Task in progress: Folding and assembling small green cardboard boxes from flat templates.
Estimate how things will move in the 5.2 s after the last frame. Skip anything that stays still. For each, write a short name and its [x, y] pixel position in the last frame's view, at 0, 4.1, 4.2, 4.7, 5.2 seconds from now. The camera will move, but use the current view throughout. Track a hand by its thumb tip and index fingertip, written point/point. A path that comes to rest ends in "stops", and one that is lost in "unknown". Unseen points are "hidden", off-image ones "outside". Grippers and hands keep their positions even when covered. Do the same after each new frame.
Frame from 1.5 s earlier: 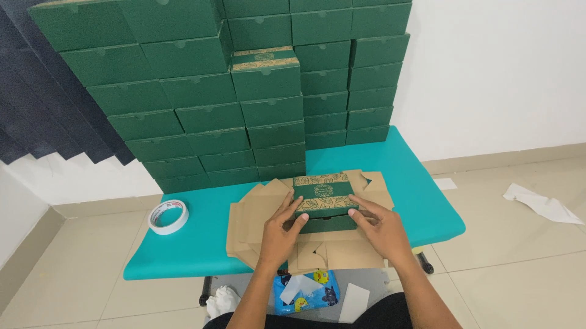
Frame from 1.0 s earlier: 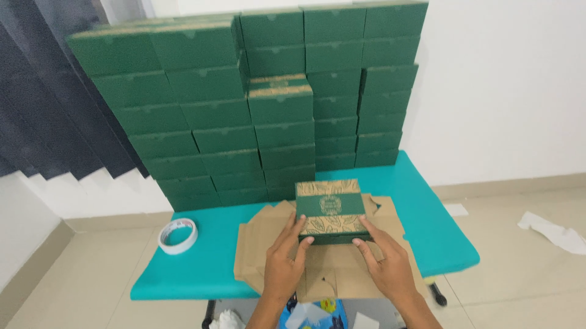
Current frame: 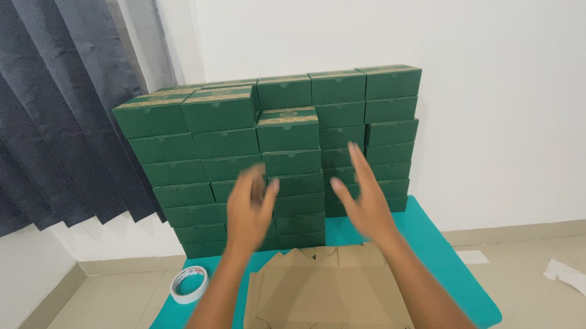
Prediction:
foldable green and brown cardboard box template: [328, 292] [328, 292] [328, 292] [328, 292] [337, 274]
left hand: [274, 188]/[262, 174] outside outside outside outside/[298, 322]
right hand: [332, 185]/[346, 150] outside outside outside outside/[367, 317]

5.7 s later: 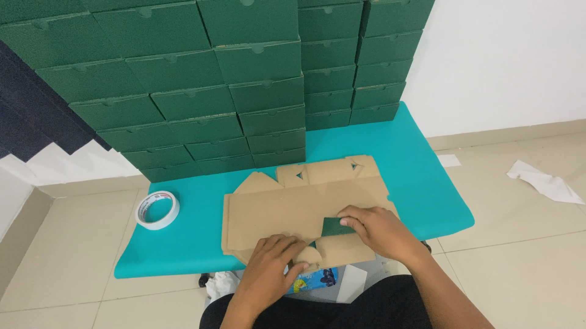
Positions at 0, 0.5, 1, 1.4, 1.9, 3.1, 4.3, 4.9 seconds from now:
foldable green and brown cardboard box template: [313, 209] [308, 207] [303, 209] [308, 207] [308, 205] [310, 200] [308, 195] [307, 196]
left hand: [306, 266]/[303, 245] [288, 263]/[289, 240] [276, 239]/[285, 234] [296, 227]/[296, 225] [297, 223]/[296, 222] [307, 225]/[305, 222] [314, 222]/[316, 225] [315, 224]/[317, 220]
right hand: [347, 221]/[343, 220] [350, 220]/[348, 220] [336, 219]/[334, 222] [328, 223]/[323, 227] [323, 218]/[317, 225] [372, 248]/[366, 241] [342, 211]/[337, 212] [334, 219]/[329, 206]

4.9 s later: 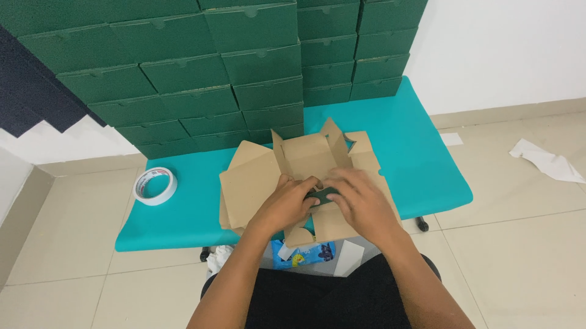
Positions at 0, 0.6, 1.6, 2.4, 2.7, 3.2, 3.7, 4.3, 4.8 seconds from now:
foldable green and brown cardboard box template: [304, 171] [301, 178] [315, 193] [331, 184] [322, 171] [323, 176] [323, 171] [315, 167] [311, 165]
left hand: [311, 199]/[313, 195] [300, 225]/[314, 220] [334, 255]/[341, 255] [291, 231]/[300, 218] [286, 205]/[283, 195] [286, 192]/[283, 192] [296, 194]/[294, 191] [299, 198]/[306, 196] [289, 193]/[293, 188]
right hand: [330, 193]/[325, 180] [345, 199]/[340, 183] [389, 237]/[353, 219] [340, 209]/[345, 206] [318, 198]/[317, 197] [320, 191]/[310, 196] [315, 182]/[316, 195] [315, 182]/[307, 190] [340, 183]/[333, 185]

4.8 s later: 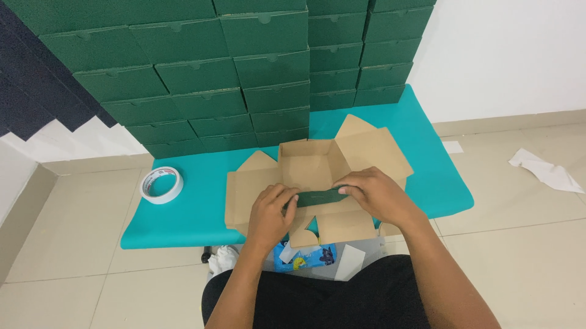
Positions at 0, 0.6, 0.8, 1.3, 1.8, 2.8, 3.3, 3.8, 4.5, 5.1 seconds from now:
foldable green and brown cardboard box template: [317, 170] [317, 169] [311, 172] [312, 170] [312, 172] [313, 173] [322, 175] [327, 159] [314, 183] [308, 184]
left hand: [294, 197]/[299, 192] [309, 194]/[319, 186] [305, 197]/[312, 194] [301, 194]/[307, 192] [306, 197]/[312, 196] [312, 204]/[311, 203] [297, 140]/[287, 129] [298, 125]/[295, 120] [276, 175]/[277, 161] [269, 184]/[272, 170]
right hand: [345, 188]/[338, 189] [334, 190]/[328, 191] [339, 185]/[333, 182] [334, 185]/[330, 185] [332, 192]/[326, 196] [326, 197]/[322, 193] [376, 155]/[406, 135] [386, 143]/[387, 134] [349, 178]/[339, 160] [340, 182]/[333, 162]

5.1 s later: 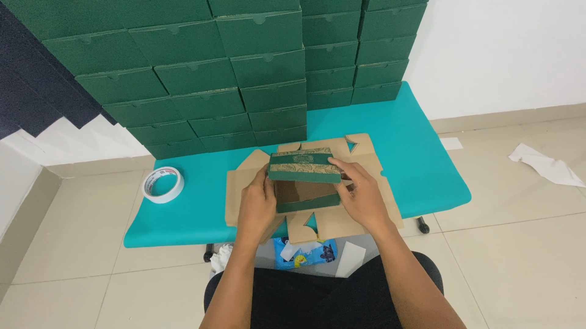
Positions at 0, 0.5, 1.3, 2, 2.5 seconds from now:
left hand: [267, 181]/[270, 168] [274, 194]/[277, 182] [274, 184]/[276, 178] [282, 178]/[268, 169] [288, 193]/[285, 177]
right hand: [337, 178]/[330, 159] [336, 182]/[331, 163] [334, 179]/[331, 158] [331, 187]/[335, 163] [330, 185]/[330, 173]

